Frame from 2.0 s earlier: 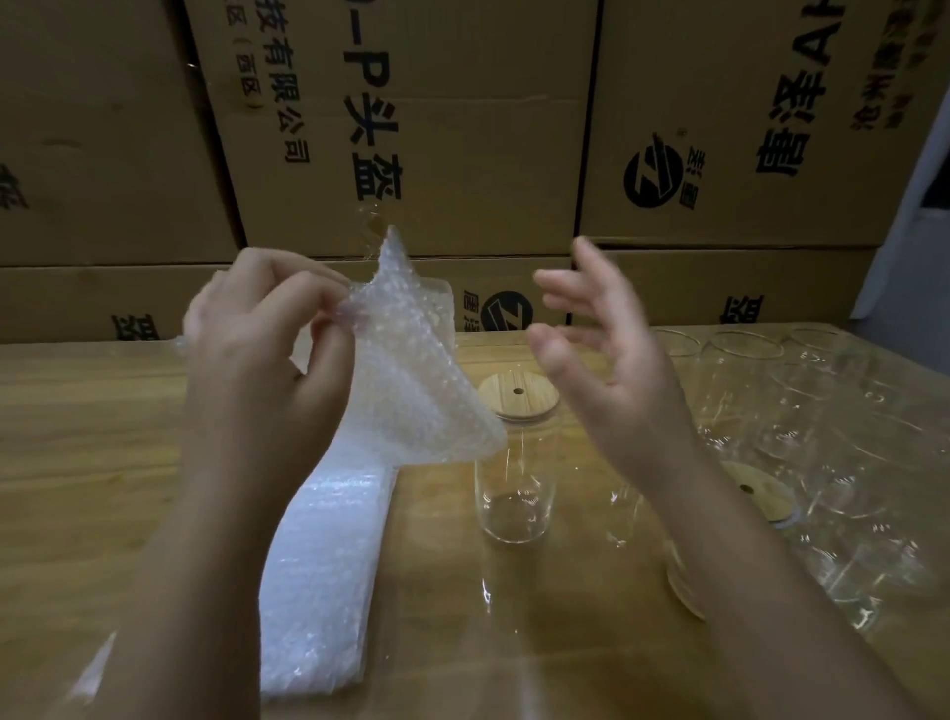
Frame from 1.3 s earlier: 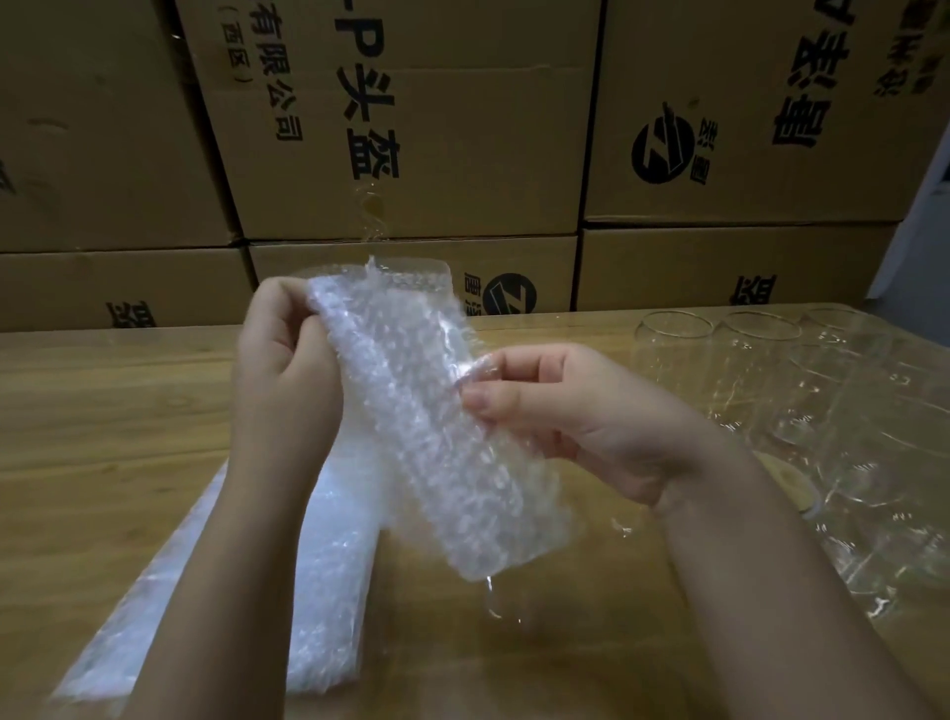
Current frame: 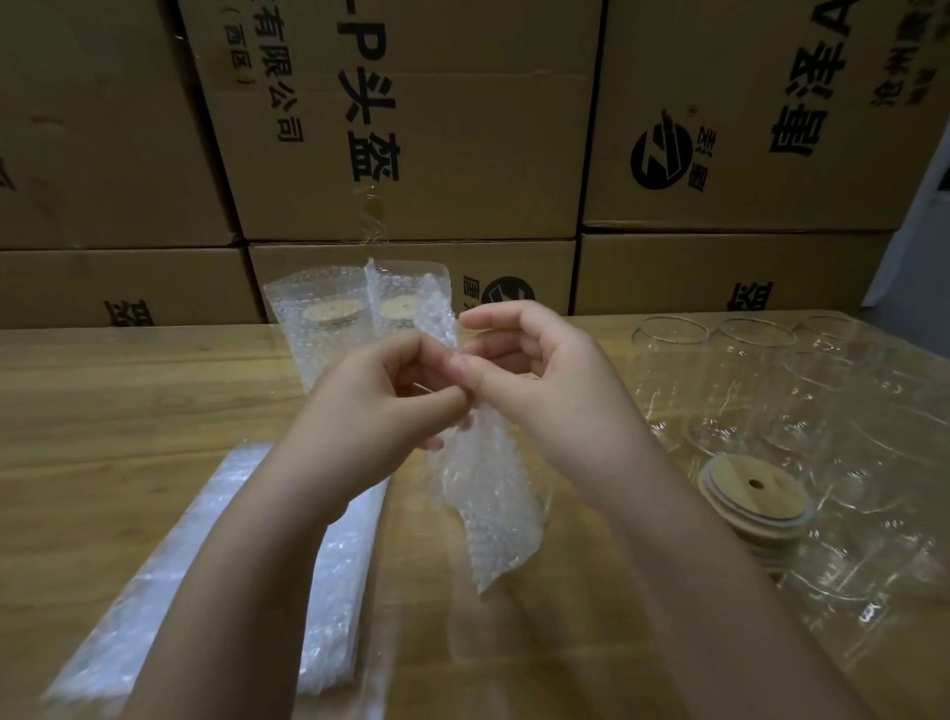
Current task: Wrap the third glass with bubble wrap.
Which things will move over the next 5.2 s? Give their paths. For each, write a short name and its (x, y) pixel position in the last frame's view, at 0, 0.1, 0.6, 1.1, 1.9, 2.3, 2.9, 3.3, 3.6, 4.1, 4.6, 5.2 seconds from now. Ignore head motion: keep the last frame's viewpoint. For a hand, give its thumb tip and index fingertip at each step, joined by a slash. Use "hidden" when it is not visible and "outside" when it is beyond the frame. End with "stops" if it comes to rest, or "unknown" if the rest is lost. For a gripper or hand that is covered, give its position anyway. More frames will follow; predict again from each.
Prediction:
bubble wrap pouch: (478, 460) (479, 460) (456, 438) (447, 370) (574, 363) (434, 441) (409, 420) (423, 428) (423, 433) (427, 441) (459, 422) (498, 482)
glass with wooden lid: (512, 469) (512, 469) (512, 469) (512, 469) (512, 469) (512, 469) (512, 469) (511, 456) (553, 302) (541, 297) hidden (492, 460)
left hand: (466, 394)/(469, 385) (475, 395)/(476, 384) (473, 366)/(468, 381) (354, 328)/(354, 326) (560, 336)/(562, 314) (391, 312)/(384, 302) (339, 314)/(359, 336) (364, 323)/(381, 345) (370, 330)/(383, 353) (379, 342)/(395, 367) (430, 320)/(435, 348) (442, 356)/(449, 370)
right hand: (445, 358)/(451, 317) (452, 357)/(451, 318) (461, 345)/(469, 299) (541, 320)/(530, 287) (456, 438)/(458, 452) (468, 366)/(429, 349) (492, 395)/(500, 374) (478, 450)/(515, 388) (527, 314)/(616, 269) (598, 267)/(637, 238) (472, 369)/(539, 280) (464, 488)/(494, 398)

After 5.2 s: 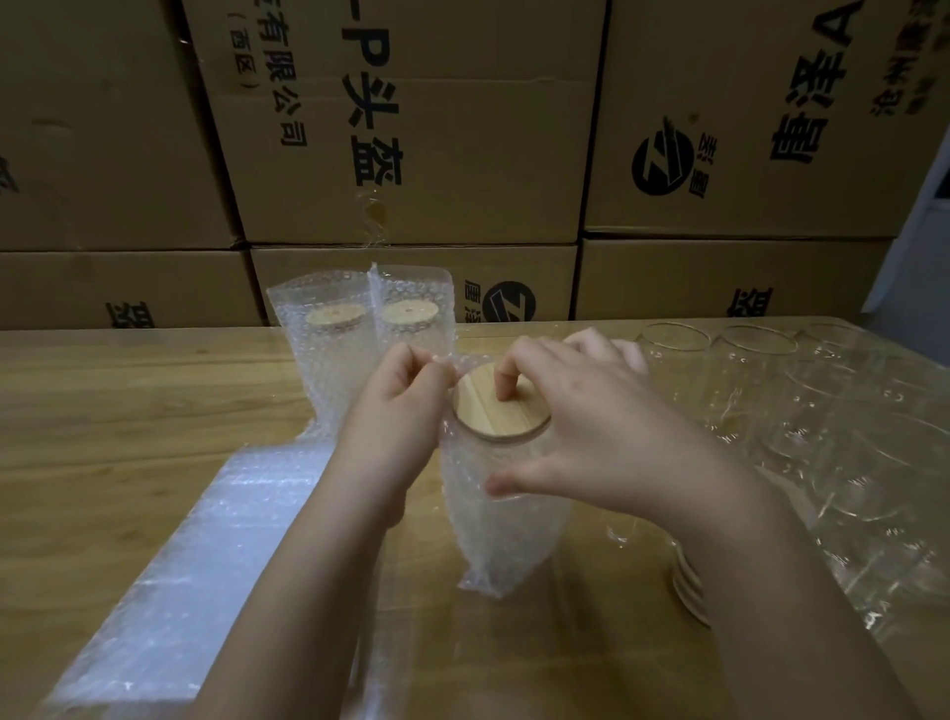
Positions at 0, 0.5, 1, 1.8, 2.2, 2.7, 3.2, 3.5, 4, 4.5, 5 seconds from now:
bubble wrap pouch: (502, 490) (509, 495) (516, 482) (510, 491) (506, 488) (484, 465) (478, 465) stops
glass with wooden lid: (503, 472) (511, 480) (515, 477) (506, 495) (505, 495) (491, 474) (481, 477) stops
left hand: (446, 363)/(453, 376) (468, 429)/(445, 457) (452, 415)/(452, 447) (463, 426)/(503, 409) (443, 413)/(435, 413) (407, 359)/(410, 365) (402, 382)/(409, 381) (412, 391)/(406, 379) (394, 394)/(394, 392) (412, 416)/(389, 330) (452, 461)/(450, 402)
right hand: (469, 495)/(498, 405) (476, 457)/(504, 407) (544, 372)/(533, 383) (598, 388)/(540, 411) (584, 394)/(577, 405) (575, 373)/(576, 379) (553, 406)/(558, 404) (537, 397)/(508, 366) (551, 368)/(538, 370) (533, 399)/(536, 311) (483, 495)/(476, 371)

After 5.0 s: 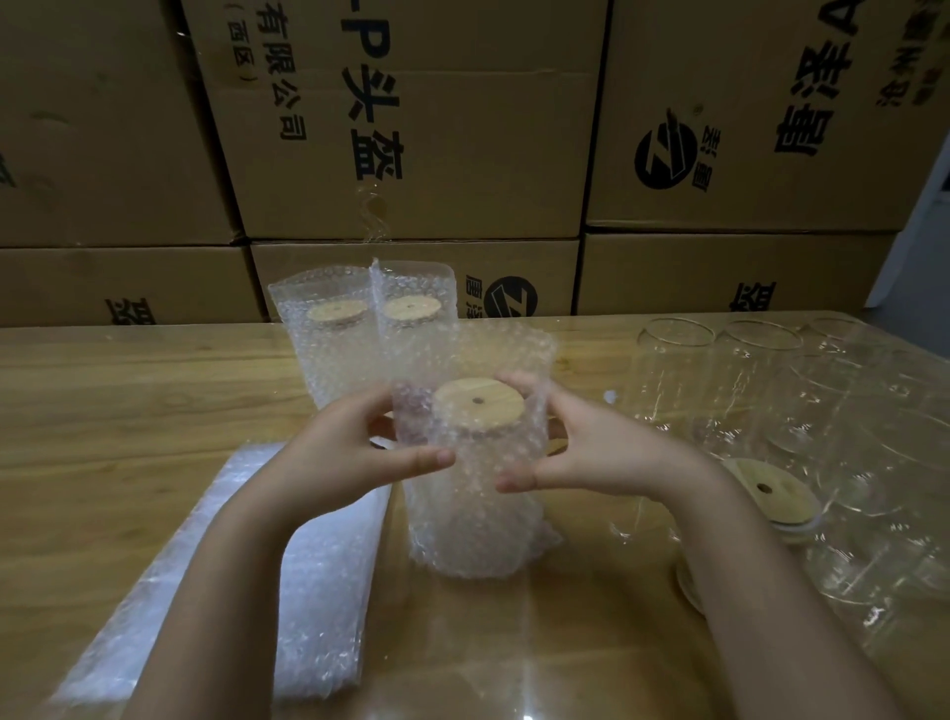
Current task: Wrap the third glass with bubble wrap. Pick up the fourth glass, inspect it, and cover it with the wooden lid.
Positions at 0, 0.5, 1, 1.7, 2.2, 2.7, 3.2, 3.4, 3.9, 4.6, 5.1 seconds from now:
bubble wrap pouch: (477, 463) (483, 461) (479, 455) (496, 340) (485, 350) stops
glass with wooden lid: (478, 475) (490, 469) (483, 460) (497, 349) (483, 358) stops
clear drinking glass: (669, 379) (669, 379) (669, 379) (669, 379) (669, 379) (669, 379) (669, 379) (669, 379) (669, 379) (646, 381) (493, 421)
left hand: (456, 460)/(453, 400) (456, 436)/(453, 417) (435, 396)/(451, 430) (483, 494)/(492, 500) (487, 498)/(500, 494) (491, 496)/(503, 494) (486, 487)/(500, 490) (492, 484)/(503, 491) (496, 487)/(504, 497) (493, 485)/(501, 495) (425, 435)/(458, 427)
right hand: (487, 493)/(479, 368) (462, 479)/(477, 354) (457, 425)/(494, 365) (472, 310)/(531, 278) (459, 322)/(506, 296) (487, 317)/(538, 290) (506, 464)/(495, 458) (503, 462)/(495, 456) (622, 390)/(645, 345) (625, 394)/(626, 354) (548, 357)/(542, 360)

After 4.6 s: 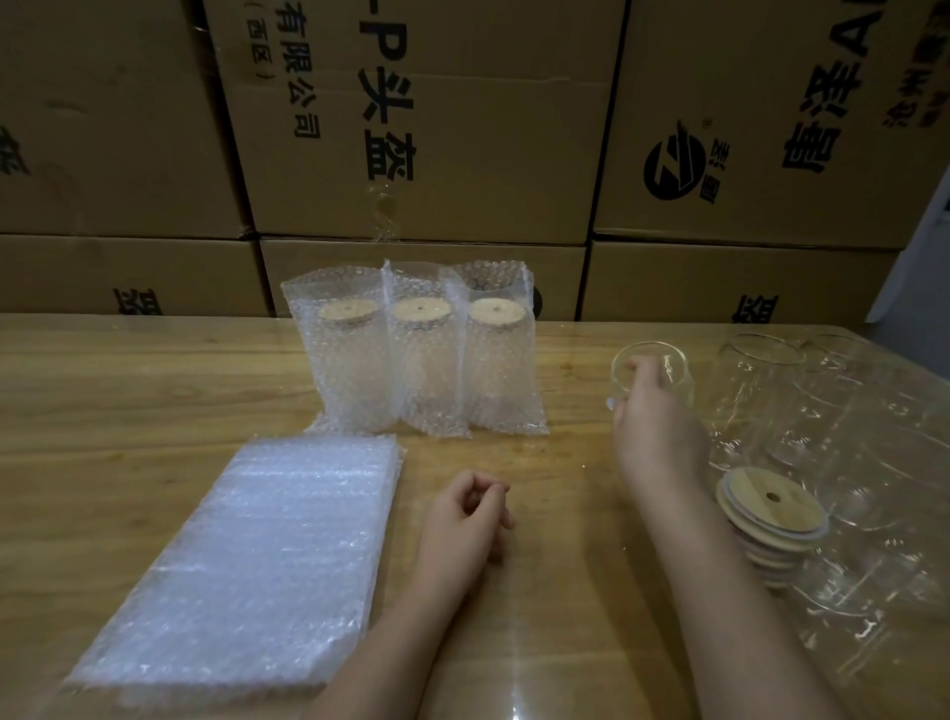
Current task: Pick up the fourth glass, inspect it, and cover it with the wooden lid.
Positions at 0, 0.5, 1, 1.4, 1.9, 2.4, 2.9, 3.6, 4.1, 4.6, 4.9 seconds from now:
clear drinking glass: (652, 389) (503, 423) (489, 442) (481, 447) (505, 463) (487, 433) (490, 434) (496, 457) (477, 431) (500, 458) (503, 470)
left hand: (498, 486)/(506, 496) (433, 434)/(465, 427) (447, 434)/(428, 424) (431, 431)/(401, 408) (434, 436)/(438, 432) (424, 429)/(429, 419) (496, 446)/(435, 411) (430, 437)/(430, 420) (445, 428)/(402, 411) (471, 447)/(432, 406) (443, 438)/(444, 419)
right hand: (630, 401)/(632, 362) (558, 363)/(552, 365) (543, 458)/(547, 448) (535, 453)/(540, 445) (585, 435)/(543, 418) (548, 437)/(553, 405) (552, 442)/(561, 410) (577, 439)/(552, 411) (549, 440)/(547, 420) (552, 442)/(548, 411) (571, 440)/(552, 427)

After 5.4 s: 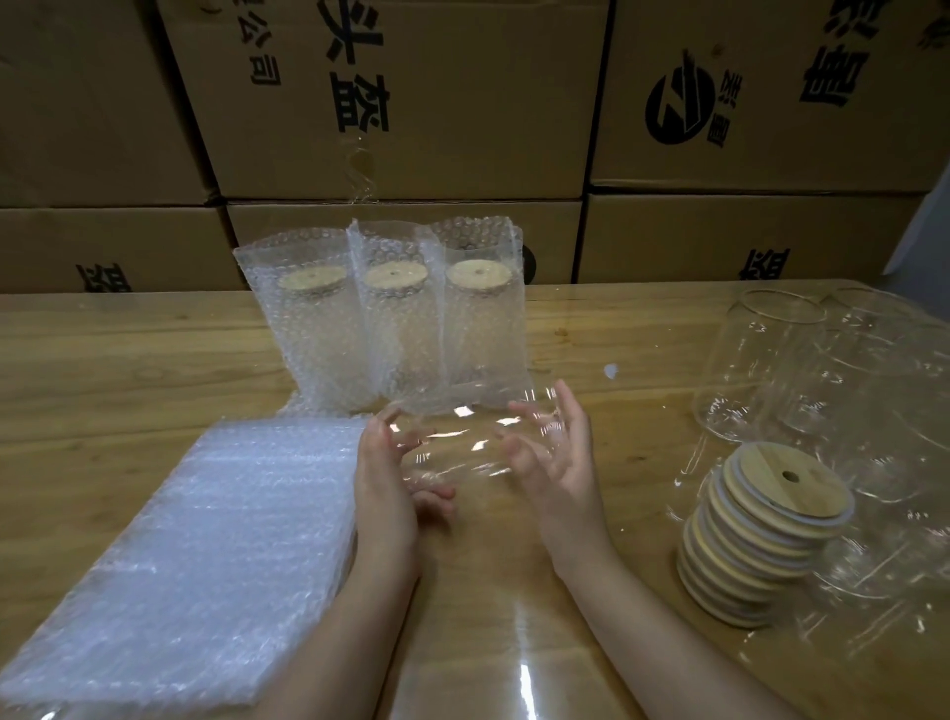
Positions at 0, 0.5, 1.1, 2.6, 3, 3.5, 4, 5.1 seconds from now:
clear drinking glass: (475, 436) (493, 429) (482, 436) (472, 437) (449, 414) (483, 445) (488, 443) (512, 448)
left hand: (375, 413)/(407, 398) (442, 433)/(452, 401) (503, 463)/(519, 409) (438, 422)/(428, 382) (457, 411)/(444, 379) (483, 439)/(487, 424) (498, 455)/(454, 390) (534, 493)/(479, 388)
right hand: (491, 452)/(544, 375) (469, 451)/(511, 390) (510, 432)/(503, 389) (454, 466)/(502, 386) (454, 472)/(448, 403) (490, 438)/(503, 366) (539, 408)/(482, 403) (603, 348)/(532, 348)

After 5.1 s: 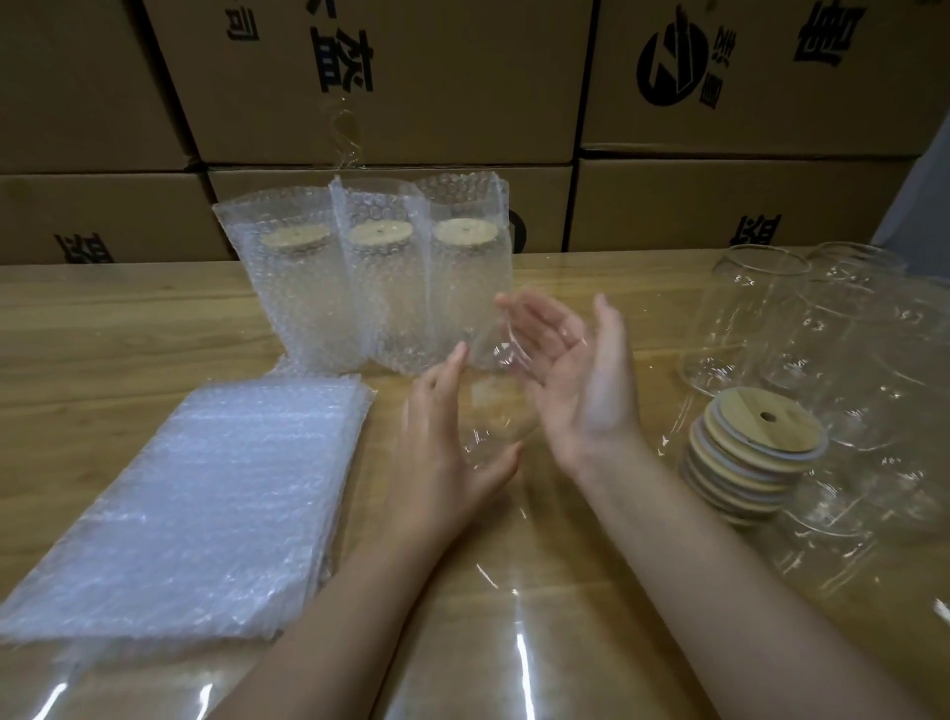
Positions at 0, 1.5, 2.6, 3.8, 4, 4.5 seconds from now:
round wooden lid: (769, 419) (695, 338) (492, 306) (488, 320) (489, 317) (491, 325)
left hand: (520, 443)/(464, 337) (539, 449)/(450, 337) (542, 452)/(466, 360) (543, 344)/(484, 267) (534, 336)/(483, 273) (466, 319)/(491, 321)
right hand: (587, 295)/(516, 295) (654, 368)/(632, 305) (493, 332)/(496, 308) (451, 419)/(500, 338) (471, 380)/(504, 326) (504, 371)/(501, 331)

